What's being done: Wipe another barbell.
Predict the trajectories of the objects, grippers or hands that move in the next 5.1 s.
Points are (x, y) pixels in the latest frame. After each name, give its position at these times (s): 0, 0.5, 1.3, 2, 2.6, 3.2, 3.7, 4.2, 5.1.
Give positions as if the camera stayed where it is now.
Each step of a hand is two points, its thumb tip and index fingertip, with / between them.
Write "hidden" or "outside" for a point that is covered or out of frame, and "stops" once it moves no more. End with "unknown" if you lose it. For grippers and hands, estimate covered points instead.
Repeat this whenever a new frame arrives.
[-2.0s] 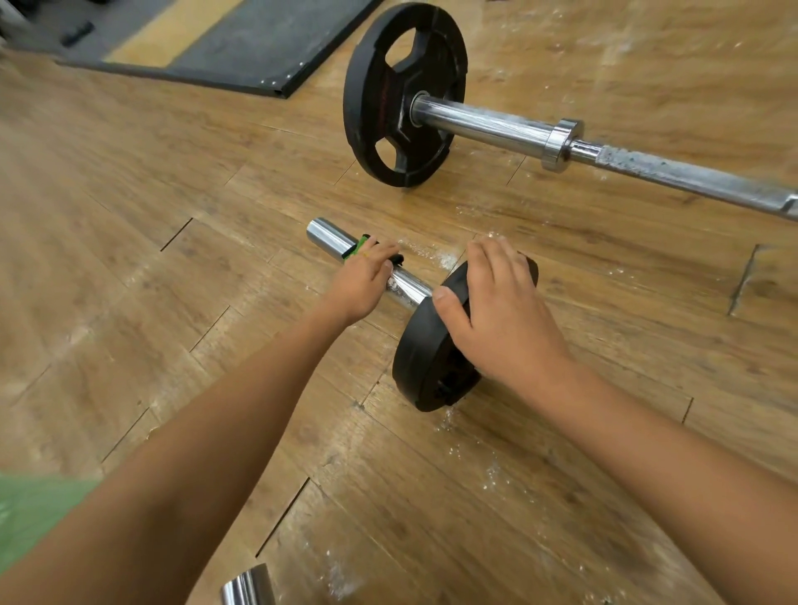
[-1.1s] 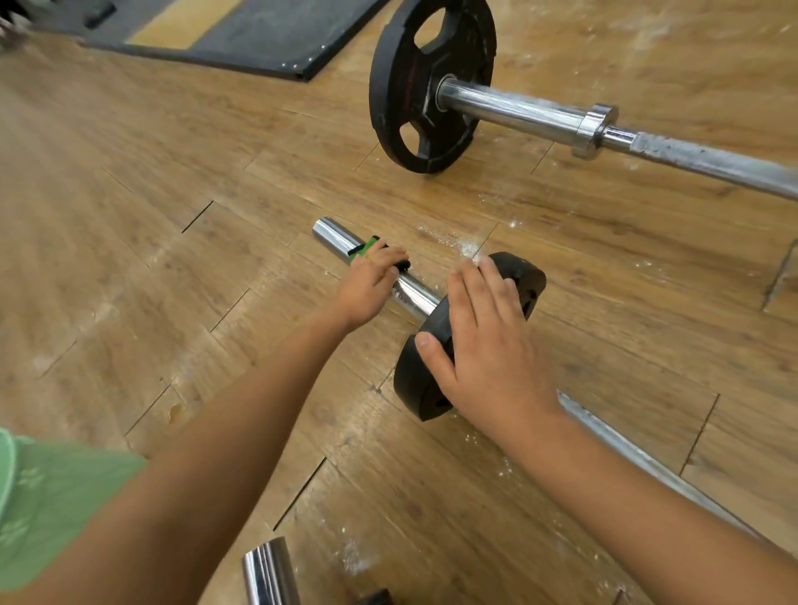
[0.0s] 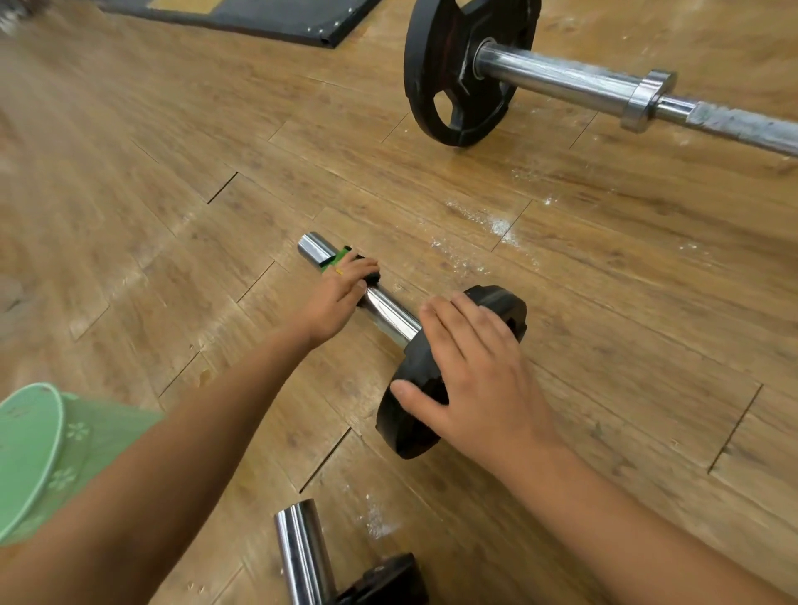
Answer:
black and green cloth: (352, 263) (317, 245) (366, 263) (392, 247) (432, 233) (431, 211) (460, 211) (443, 206) (439, 231)
barbell with small black plate: (449, 371) (442, 380) (458, 365) (484, 333) (509, 309) (519, 290) (529, 280) (525, 280) (512, 296)
left hand: (359, 281)/(373, 268) (326, 251)/(334, 241) (371, 274)/(384, 266) (401, 258)/(412, 247) (447, 250)/(458, 240) (447, 221)/(457, 214) (478, 228)/(490, 220) (456, 217)/(465, 202) (461, 250)/(467, 238)
right hand: (398, 375)/(429, 306) (390, 396)/(417, 322) (415, 351)/(444, 278) (429, 345)/(441, 281) (494, 263)/(506, 205) (517, 243)/(532, 186) (545, 215)/(555, 170) (544, 216)/(554, 171) (493, 279)/(503, 220)

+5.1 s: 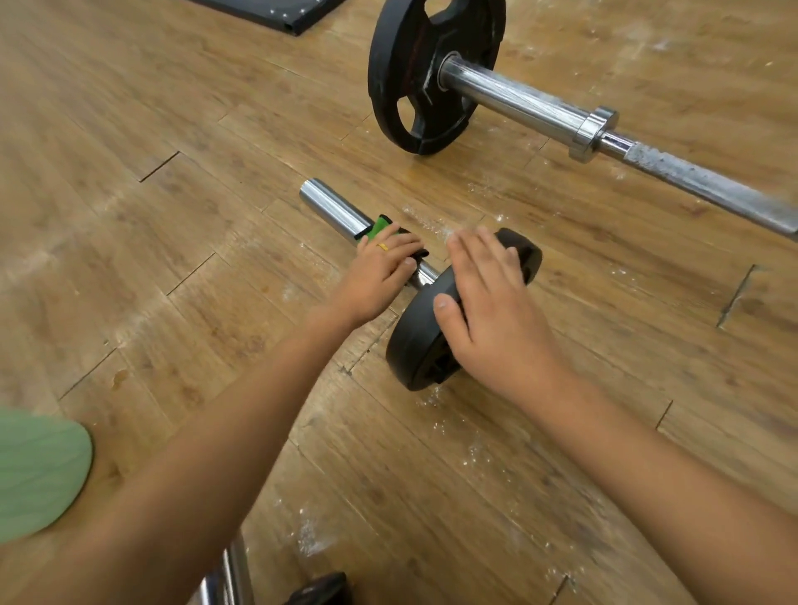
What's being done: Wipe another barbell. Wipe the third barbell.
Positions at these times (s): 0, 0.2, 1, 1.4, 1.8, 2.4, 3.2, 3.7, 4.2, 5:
black and green cloth: (391, 237) (372, 249) (377, 304) (362, 299) (373, 276) (411, 269) (407, 266) (386, 258) (488, 155) hidden
barbell with small black plate: (459, 309) (444, 322) (419, 356) (419, 360) (439, 341) (461, 316) (454, 322) (425, 344) (457, 356) (457, 356)
left hand: (412, 258)/(420, 246) (399, 277)/(405, 256) (371, 311)/(388, 282) (368, 310)/(383, 287) (386, 287)/(396, 267) (408, 280)/(426, 251) (404, 289)/(420, 248) (334, 291)/(388, 220) (411, 228)/(523, 117) unknown
right hand: (442, 291)/(455, 233) (405, 333)/(416, 275) (418, 312)/(460, 262) (403, 326)/(447, 272) (444, 302)/(478, 252) (499, 250)/(513, 228) (509, 261)/(516, 226) (479, 292)/(495, 246) outside/(783, 167) unknown

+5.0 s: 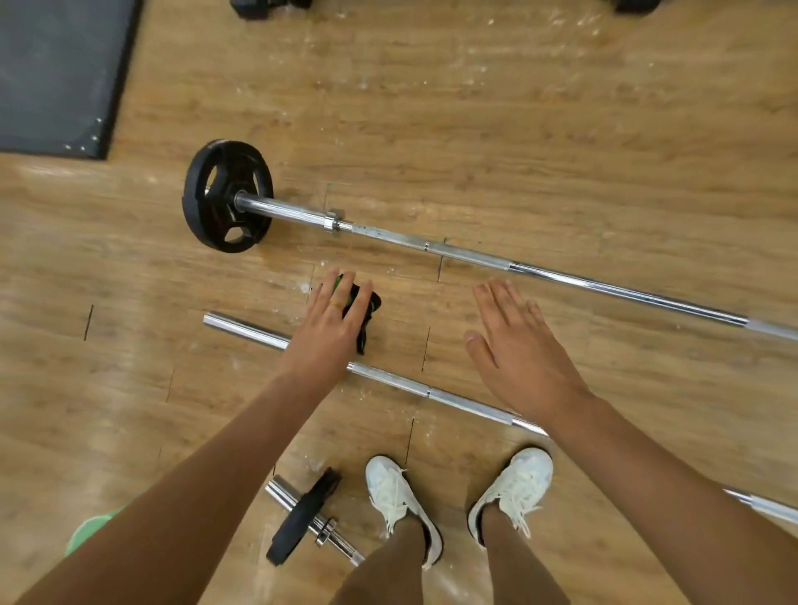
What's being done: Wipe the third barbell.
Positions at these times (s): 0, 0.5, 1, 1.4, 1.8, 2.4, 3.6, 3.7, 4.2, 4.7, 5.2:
black and green cloth: (359, 307) (254, 275) (194, 248) (215, 205) (222, 149) (224, 155) (276, 203) (276, 206) (277, 202) (263, 201) (259, 202)
left hand: (332, 334)/(359, 274) (220, 316)/(251, 258) (170, 285)/(191, 225) (198, 240)/(214, 183) (199, 173)/(224, 124) (212, 173)/(226, 129) (258, 220)/(271, 187) (258, 223)/(271, 192) (262, 220)/(271, 188) (253, 210)/(254, 185) (250, 209)/(251, 186)
right hand: (475, 327)/(480, 278) (343, 275)/(357, 233) (261, 214)/(276, 179) (289, 187)/(302, 161) (317, 139)/(333, 122) (321, 165)/(339, 149) (389, 253)/(395, 229) (389, 255)/(397, 232) (395, 262)/(394, 231) (396, 258)/(399, 230) (400, 256)/(401, 230)

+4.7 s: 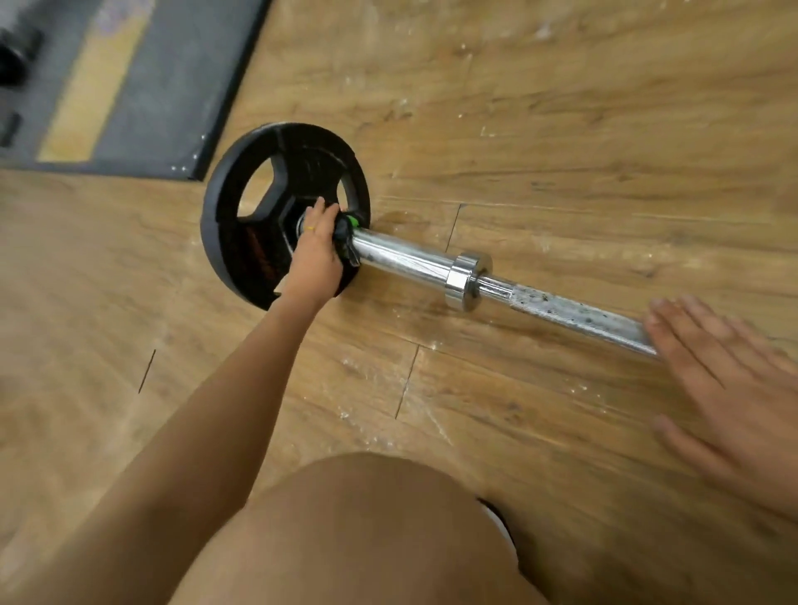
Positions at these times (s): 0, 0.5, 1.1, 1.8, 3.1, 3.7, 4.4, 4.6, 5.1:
black and green cloth: (342, 233) (336, 233) (340, 232) (353, 234) (369, 213) (379, 207) (388, 191) (394, 194) (386, 194)
barbell with large black plate: (466, 281) (467, 282) (467, 279) (466, 280) (479, 252) (484, 247) (491, 228) stops
left hand: (323, 248)/(330, 204) (318, 245)/(325, 206) (319, 248)/(328, 204) (330, 262)/(340, 208) (350, 244)/(351, 186) (354, 234)/(369, 179) (364, 213)/(376, 163) (365, 219)/(380, 164) (362, 219)/(369, 166)
right hand: (647, 403)/(649, 316) (660, 399)/(655, 317) (678, 400)/(659, 317) (684, 408)/(650, 323) (684, 380)/(674, 282) (700, 366)/(682, 275) (707, 356)/(689, 247) (699, 351)/(689, 245) (692, 345)/(685, 247)

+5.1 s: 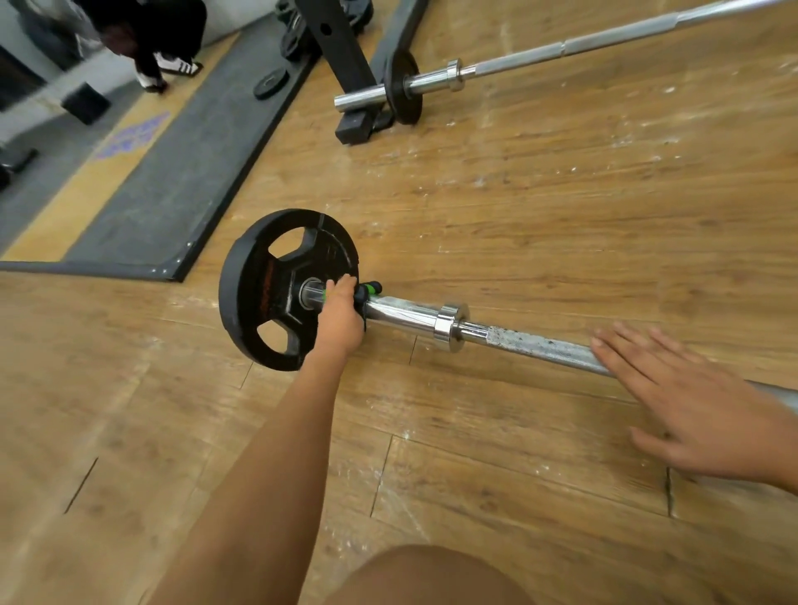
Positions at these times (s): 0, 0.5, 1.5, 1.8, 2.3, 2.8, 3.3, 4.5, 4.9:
black and green cloth: (363, 296) (368, 311) (365, 334) (345, 342) (332, 351) (322, 352) (322, 358) (309, 356) (326, 353)
barbell with large black plate: (450, 326) (447, 340) (438, 368) (432, 378) (423, 399) (421, 412) (416, 420) (416, 422) (421, 413)
left hand: (342, 317)/(349, 274) (348, 328)/(360, 293) (336, 356)/(352, 313) (315, 359)/(334, 318) (329, 354)/(332, 336) (314, 360)/(319, 344) (313, 365)/(309, 344) (299, 365)/(299, 342) (314, 359)/(316, 333)
right hand: (618, 416)/(597, 337) (622, 451)/(597, 359) (622, 496)/(591, 397) (621, 519)/(587, 413) (609, 534)/(575, 443) (605, 556)/(562, 456) (603, 563)/(559, 462) (608, 553)/(565, 467) (593, 546)/(559, 435)

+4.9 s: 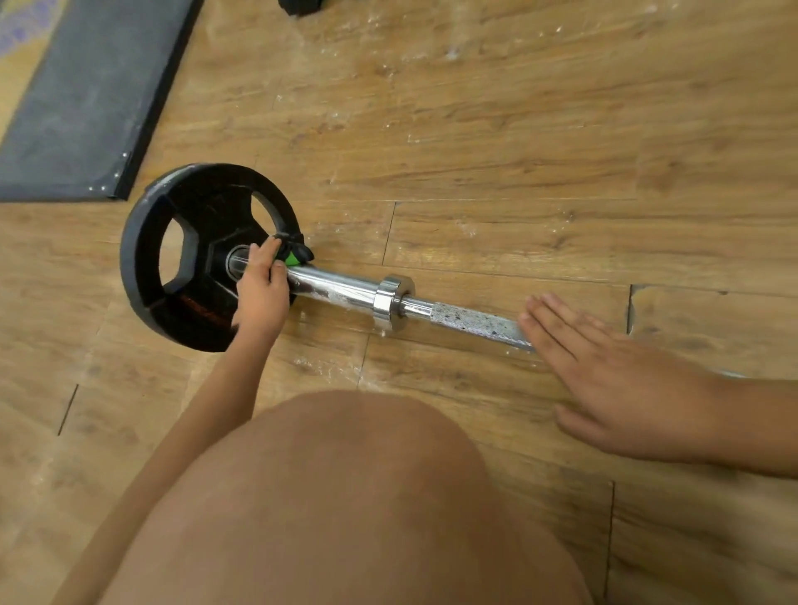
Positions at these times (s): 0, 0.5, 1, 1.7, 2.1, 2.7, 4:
black and green cloth: (289, 253) (300, 229) (284, 204) (309, 184) (324, 170) (335, 169) (304, 232)
barbell with large black plate: (391, 302) (398, 274) (400, 247) (417, 220) (418, 204) (417, 203) (395, 270)
left hand: (277, 259)/(276, 232) (287, 233)/(287, 211) (267, 209)/(266, 189) (292, 194)/(293, 166) (311, 185)/(308, 157) (328, 183)/(319, 159) (289, 241)/(282, 219)
right hand: (553, 399)/(528, 307) (387, 299)/(422, 236) (369, 275)/(390, 203) (384, 242)/(408, 162) (387, 226)/(412, 147) (386, 225)/(412, 146) (369, 320)/(378, 236)

